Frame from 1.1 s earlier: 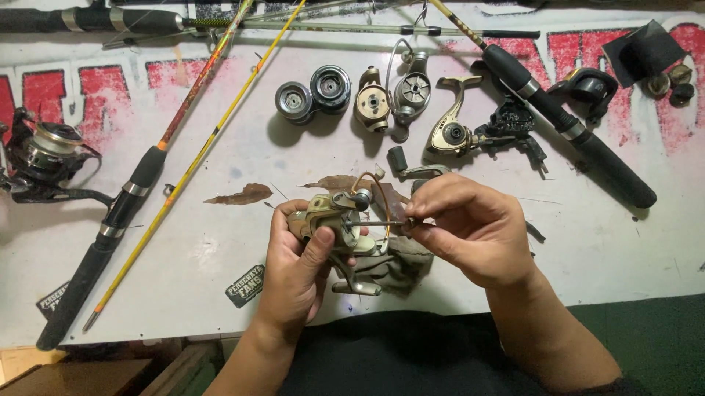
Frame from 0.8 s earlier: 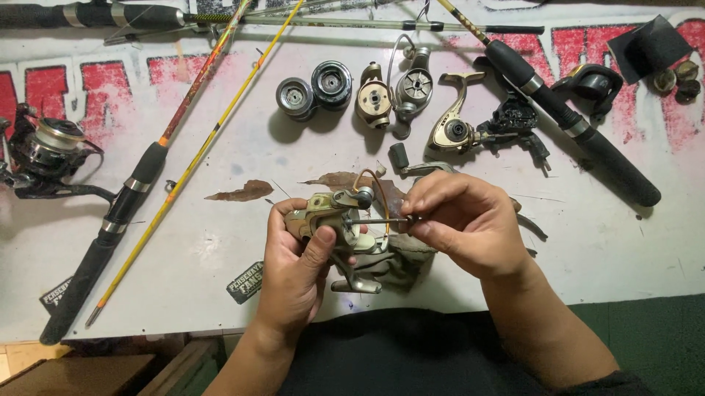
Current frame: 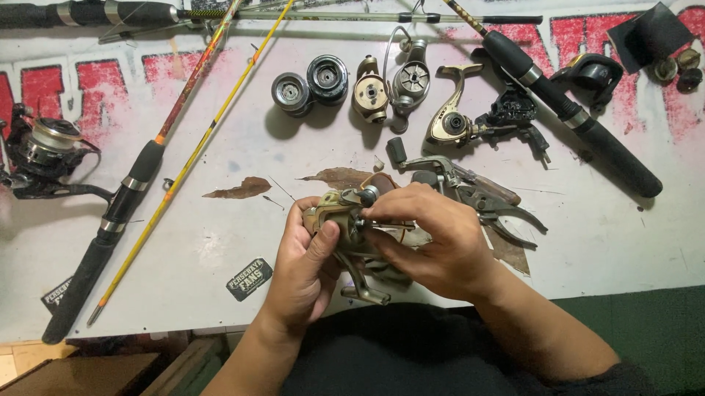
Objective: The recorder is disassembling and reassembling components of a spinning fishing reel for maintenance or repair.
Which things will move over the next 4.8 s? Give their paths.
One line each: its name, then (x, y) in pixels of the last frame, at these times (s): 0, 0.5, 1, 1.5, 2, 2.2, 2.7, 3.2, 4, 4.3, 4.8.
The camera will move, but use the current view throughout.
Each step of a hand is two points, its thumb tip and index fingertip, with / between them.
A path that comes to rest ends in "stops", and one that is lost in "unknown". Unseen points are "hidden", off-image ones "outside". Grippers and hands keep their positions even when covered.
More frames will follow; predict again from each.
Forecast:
small metal rotor nut: (360, 222) (379, 222) (398, 223) (384, 228) (371, 232) (369, 234) (369, 233) (368, 233) (368, 236) (369, 237) hidden
left hand: (328, 221)/(325, 206) (323, 217)/(326, 202) (325, 217)/(328, 204) (338, 225)/(332, 207) (335, 225)/(336, 208) (337, 230)/(335, 208) (341, 227)/(338, 207) (336, 224)/(340, 207) (336, 225)/(343, 212) stops
right hand: (364, 230)/(366, 216) (383, 221)/(377, 223) (394, 229)/(407, 228) (374, 231)/(374, 228) (375, 236)/(372, 229) (373, 240)/(374, 231) (377, 243)/(377, 227) (370, 242)/(374, 225) (368, 244)/(370, 225) (369, 250)/(375, 227) (372, 248)/(371, 227)

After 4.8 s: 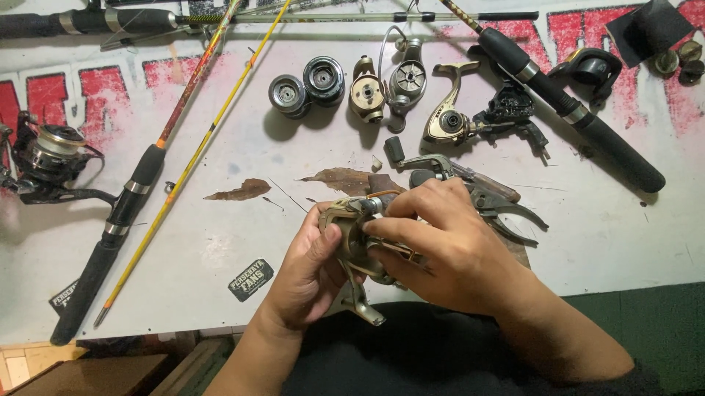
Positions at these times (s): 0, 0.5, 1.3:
left hand: (335, 226)/(346, 212) (334, 228)/(335, 206) (350, 247)/(345, 207)
right hand: (371, 248)/(370, 226) (375, 234)/(376, 226) (390, 241)/(392, 204)

